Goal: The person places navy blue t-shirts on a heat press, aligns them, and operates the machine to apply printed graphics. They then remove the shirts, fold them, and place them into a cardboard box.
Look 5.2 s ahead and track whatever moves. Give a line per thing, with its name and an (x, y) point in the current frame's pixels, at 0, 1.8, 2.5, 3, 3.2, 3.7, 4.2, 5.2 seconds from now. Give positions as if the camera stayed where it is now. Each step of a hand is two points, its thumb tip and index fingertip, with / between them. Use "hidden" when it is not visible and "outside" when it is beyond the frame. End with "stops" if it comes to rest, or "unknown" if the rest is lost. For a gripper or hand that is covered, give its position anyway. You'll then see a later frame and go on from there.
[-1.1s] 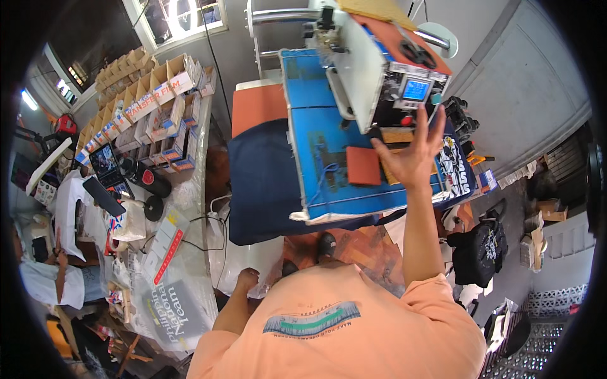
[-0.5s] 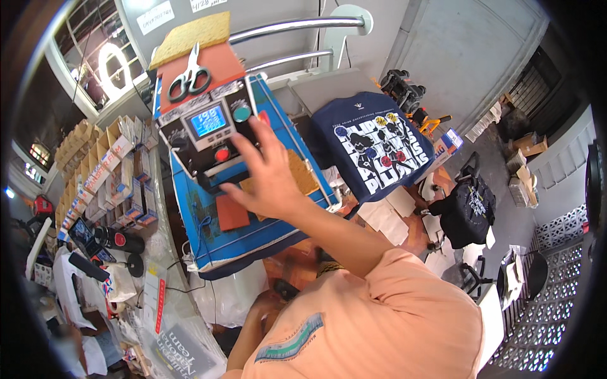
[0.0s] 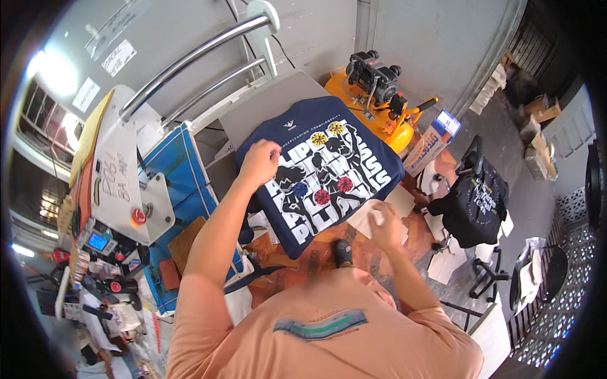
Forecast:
navy t-shirt with cheerleader print: (318, 175) (319, 169) (302, 139) (307, 145) stops
left hand: (277, 155)/(278, 151) (220, 152)/(219, 154) (256, 162)/(248, 153) (269, 229)/(277, 231) (269, 231)/(278, 238) (289, 225)/(281, 208) (361, 364)/(350, 313) (152, 248)/(135, 248)
right hand: (371, 215)/(376, 208) (349, 91)/(351, 88) (333, 106)/(334, 92) (395, 146)/(399, 155) (397, 147)/(403, 157) (409, 186)/(408, 195) (383, 220)/(385, 222) (411, 226)/(410, 231)

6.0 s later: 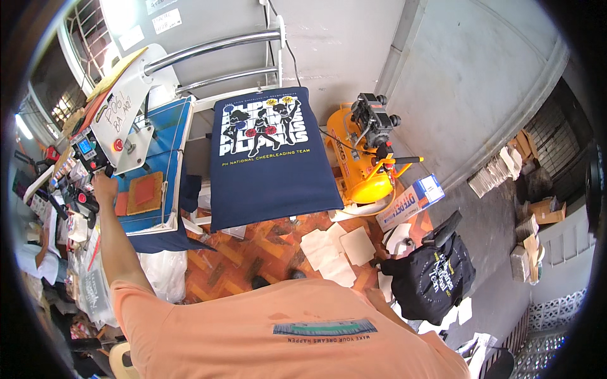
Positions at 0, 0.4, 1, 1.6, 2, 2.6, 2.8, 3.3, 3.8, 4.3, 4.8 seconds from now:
sliding heat press head with blue platen: (136, 145) (134, 147) (133, 148) (154, 136) (189, 140) (271, 119) (278, 123) (243, 119) stops
plain navy t-shirt: (169, 242) (169, 242) (169, 242) (169, 242) (169, 242) (170, 206) (169, 207) (137, 202) (119, 238) (127, 264) (125, 254)
left hand: (109, 178)/(102, 171) (108, 179)/(102, 172) (106, 180)/(101, 171) (138, 173)/(126, 163) (175, 182)/(165, 160) (118, 206)/(128, 214) (121, 200)/(129, 204) (96, 200)/(96, 196) (134, 215)/(129, 199) (144, 277)/(149, 271) (87, 247)/(85, 242)
right hand: (364, 290)/(365, 289) (369, 291)/(370, 289) (372, 294)/(373, 292) (337, 273)/(337, 269) (240, 165)/(238, 153) (275, 105)/(300, 89) (284, 102)/(313, 90) (174, 144)/(181, 144) (58, 244)/(58, 238) (55, 237)/(52, 228) (174, 256)/(169, 249)

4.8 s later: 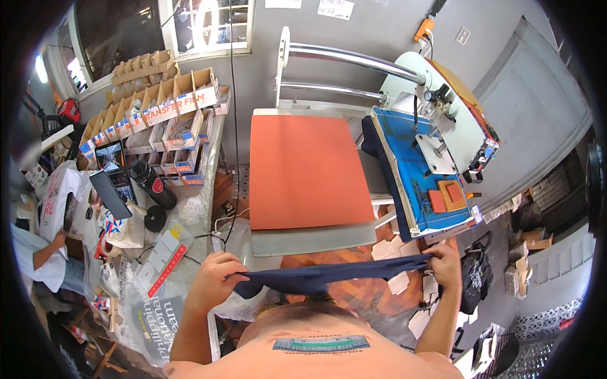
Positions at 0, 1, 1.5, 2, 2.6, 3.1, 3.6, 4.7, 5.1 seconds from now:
plain navy t-shirt: (327, 277) (310, 193) (307, 196) (312, 210) (309, 209) (307, 211) stops
red square silicone pad: (436, 201) (436, 201) (436, 201) (436, 201) (438, 193) (289, 176) hidden hidden hidden
left hand: (244, 279)/(244, 273) (230, 146)/(225, 141) (230, 196)/(232, 199) (229, 234)/(231, 235) (231, 222)/(231, 221) (280, 172)/(281, 168) (299, 149)/(299, 146) (298, 158)/(296, 153) (299, 157)/(297, 153)
right hand: (432, 261)/(426, 256) (371, 148)/(375, 148) (375, 196)/(374, 200) (380, 229)/(382, 232) (437, 198)/(438, 196) (324, 166)/(323, 165) (318, 157)/(319, 156) stops

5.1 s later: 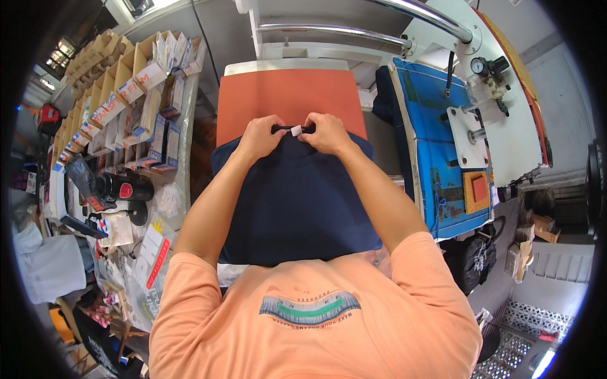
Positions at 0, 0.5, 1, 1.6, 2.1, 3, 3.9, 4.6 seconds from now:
small neck label transfer: hidden hidden hidden hidden hidden hidden (251, 222) (297, 141)
left hand: (284, 132)/(281, 125) (283, 132)/(281, 126) (283, 132)/(278, 123) (294, 155)/(288, 137) (173, 244)/(176, 244) (70, 145)/(70, 139) (247, 225)/(261, 193) (282, 161)/(283, 147)
right hand: (306, 133)/(309, 127) (307, 134)/(310, 128) (308, 130)/(311, 122) (299, 148)/(298, 132) (293, 156)/(292, 139) (405, 243)/(408, 242) (264, 218)/(266, 214) (307, 158)/(314, 143)

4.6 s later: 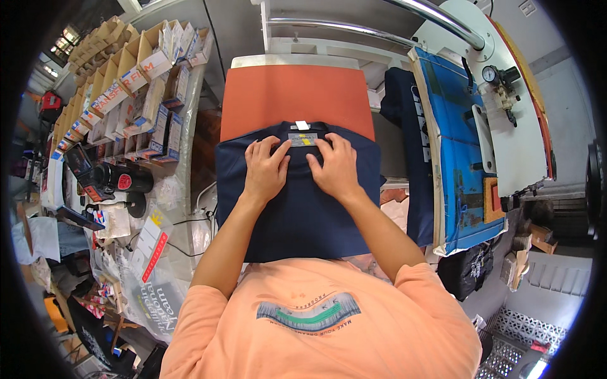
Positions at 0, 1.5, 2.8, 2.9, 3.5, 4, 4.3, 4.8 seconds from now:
sliding heat press head with blue platen: (484, 140) (484, 145) (328, 167) (329, 169) (336, 143) (336, 143) (336, 143) hidden
navy t-shirt with cheerleader print: (417, 147) (417, 147) (417, 147) (417, 147) (443, 161) (439, 154) (456, 179) outside
left hand: (286, 159)/(288, 144) (284, 151)/(286, 143) (246, 279)/(249, 277) (250, 288)/(251, 286) (346, 262)/(340, 261) (434, 224)/(417, 213) (452, 296)/(451, 286) outside
right hand: (312, 156)/(319, 141) (507, 193)/(505, 198) (315, 233)/(384, 195) (304, 232)/(366, 194) (482, 230)/(479, 231) (482, 195)/(478, 191) (493, 161)/(484, 151) outside

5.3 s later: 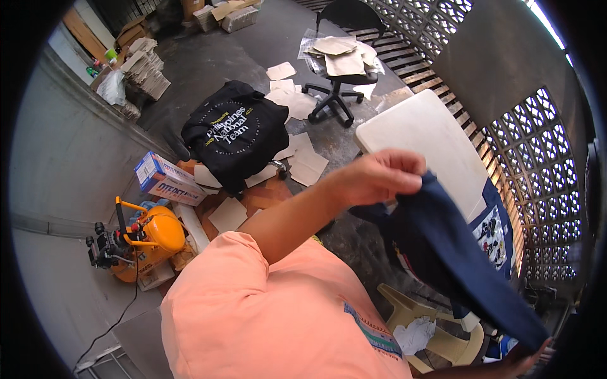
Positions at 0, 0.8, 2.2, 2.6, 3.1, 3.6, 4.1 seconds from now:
navy t-shirt with cheerleader print: (451, 251) (468, 134) (439, 159) stops
large translucent transfer film: (491, 239) (491, 239) (483, 252) (481, 253) (471, 253) (485, 252) (468, 260)
left hand: (412, 181)/(411, 182) (394, 96)/(389, 98) (452, 243)/(462, 240) (450, 244)/(462, 242) (448, 247)/(460, 243) (465, 246)/(474, 243) unknown

